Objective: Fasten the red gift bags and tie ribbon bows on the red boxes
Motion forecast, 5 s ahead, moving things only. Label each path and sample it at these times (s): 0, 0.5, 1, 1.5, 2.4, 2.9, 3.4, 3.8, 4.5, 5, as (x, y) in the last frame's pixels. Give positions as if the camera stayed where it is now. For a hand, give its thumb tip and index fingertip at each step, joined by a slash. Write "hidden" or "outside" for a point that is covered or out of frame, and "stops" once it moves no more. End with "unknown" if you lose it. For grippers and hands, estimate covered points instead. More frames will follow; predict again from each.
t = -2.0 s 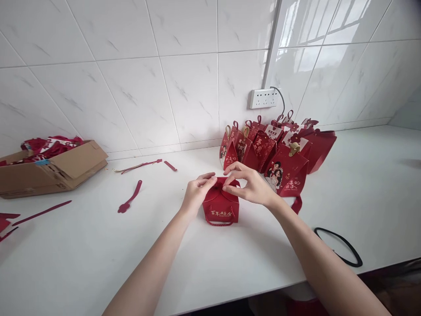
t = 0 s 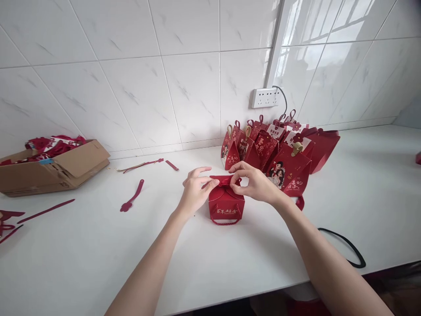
left hand: (218, 179)/(218, 187) (212, 185)/(210, 192) (216, 183)/(215, 186) (218, 182)/(215, 189) (217, 182)/(213, 188) (220, 183)/(215, 187) (219, 184)/(215, 189) (214, 183)/(213, 189) (211, 185)/(208, 193) (212, 186)/(211, 191)
right hand: (233, 185)/(233, 188) (239, 186)/(239, 188) (232, 186)/(234, 186) (230, 183)/(235, 187) (231, 184)/(238, 188) (230, 185)/(237, 186) (233, 182)/(238, 186) (234, 182)/(238, 186) (237, 181)/(243, 186) (229, 180)/(230, 182)

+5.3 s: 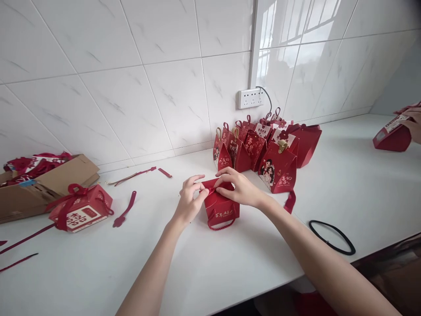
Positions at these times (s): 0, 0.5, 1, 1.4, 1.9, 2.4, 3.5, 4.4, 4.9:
left hand: (205, 186)/(206, 196) (208, 186)/(202, 198) (207, 188)/(200, 199) (206, 187)/(201, 186) (213, 187)/(211, 181) (211, 188)/(204, 186) (212, 191)/(202, 201) (208, 183)/(199, 196) (208, 194)/(201, 199)
right hand: (217, 186)/(214, 187) (219, 186)/(217, 188) (225, 169)/(225, 173) (223, 174)/(228, 183) (224, 168)/(233, 173) (228, 192)/(242, 193) (236, 187)/(242, 189) (232, 194)/(245, 206) (233, 182)/(243, 189)

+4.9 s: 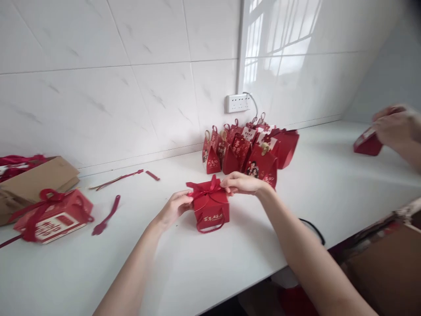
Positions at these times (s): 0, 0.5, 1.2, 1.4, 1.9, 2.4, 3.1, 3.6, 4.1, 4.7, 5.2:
red gift box with gold lettering and ribbon: (210, 207) (210, 206) (213, 208) (212, 209) (214, 209) (212, 209) (221, 216) (222, 212) (224, 214) (223, 215) (241, 216)
left hand: (195, 199)/(188, 204) (195, 197)/(192, 203) (195, 208)/(187, 210) (196, 208)/(190, 210) (201, 195)/(190, 210) (199, 199)/(187, 212) (209, 206)/(196, 215) (214, 203)/(220, 199) (214, 205)/(224, 200) (215, 206)/(223, 201) (233, 230)/(227, 194)
right hand: (219, 186)/(229, 193) (218, 185)/(227, 190) (223, 188)/(236, 193) (223, 189)/(234, 194) (223, 187)/(232, 192) (221, 182)/(233, 189) (208, 185)/(214, 191) (218, 187)/(219, 187) (221, 170)/(227, 176) (240, 197)/(230, 201) (236, 235)/(256, 201)

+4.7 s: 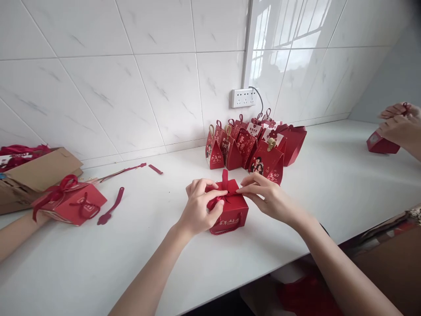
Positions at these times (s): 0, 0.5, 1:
red gift box with gold lettering and ribbon: (228, 209) (247, 210) (255, 206)
left hand: (220, 199)/(228, 195) (239, 223)/(232, 188) (230, 203)/(224, 185)
right hand: (246, 190)/(235, 195) (241, 228)/(262, 196) (267, 221)/(294, 189)

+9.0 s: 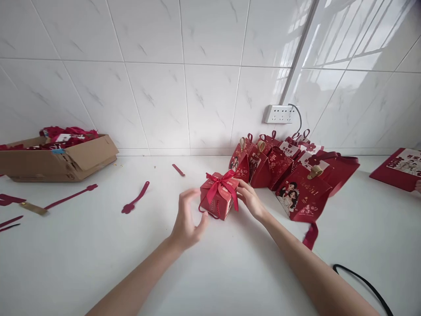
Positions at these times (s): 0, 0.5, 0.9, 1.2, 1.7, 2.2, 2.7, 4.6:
red gift box with white label and ribbon bow: (218, 197) (220, 215) (222, 211) (222, 212) (224, 216) (224, 215) (224, 216) (236, 231)
left hand: (206, 213)/(202, 192) (215, 227)/(204, 186) (221, 228)/(200, 185) (221, 229)/(209, 191) (216, 213)/(212, 192) (162, 187)/(147, 174) (205, 203)/(203, 209) (246, 227)/(255, 227)
right hand: (235, 188)/(227, 183) (234, 191)/(229, 190) (233, 195)/(244, 210) (263, 179)/(278, 191) (282, 168)/(277, 166) (238, 189)/(232, 181) (236, 197)/(236, 202) (239, 176)/(236, 179)

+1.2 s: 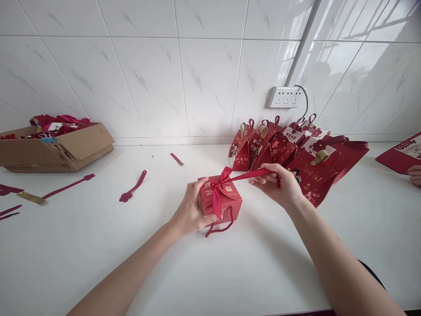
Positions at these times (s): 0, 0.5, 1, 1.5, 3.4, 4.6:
red gift box with white label and ribbon bow: (220, 200) (222, 203) (222, 202) (222, 204) (233, 218) (244, 211)
left hand: (219, 216)/(207, 179) (212, 200)/(209, 180) (156, 175)/(139, 161) (202, 191)/(200, 197) (243, 214)/(253, 214) unknown
right hand: (263, 165)/(278, 178) (284, 153)/(279, 151) (237, 176)/(230, 169) (234, 184)/(234, 189) (237, 161)/(234, 165) (269, 206)/(280, 223)

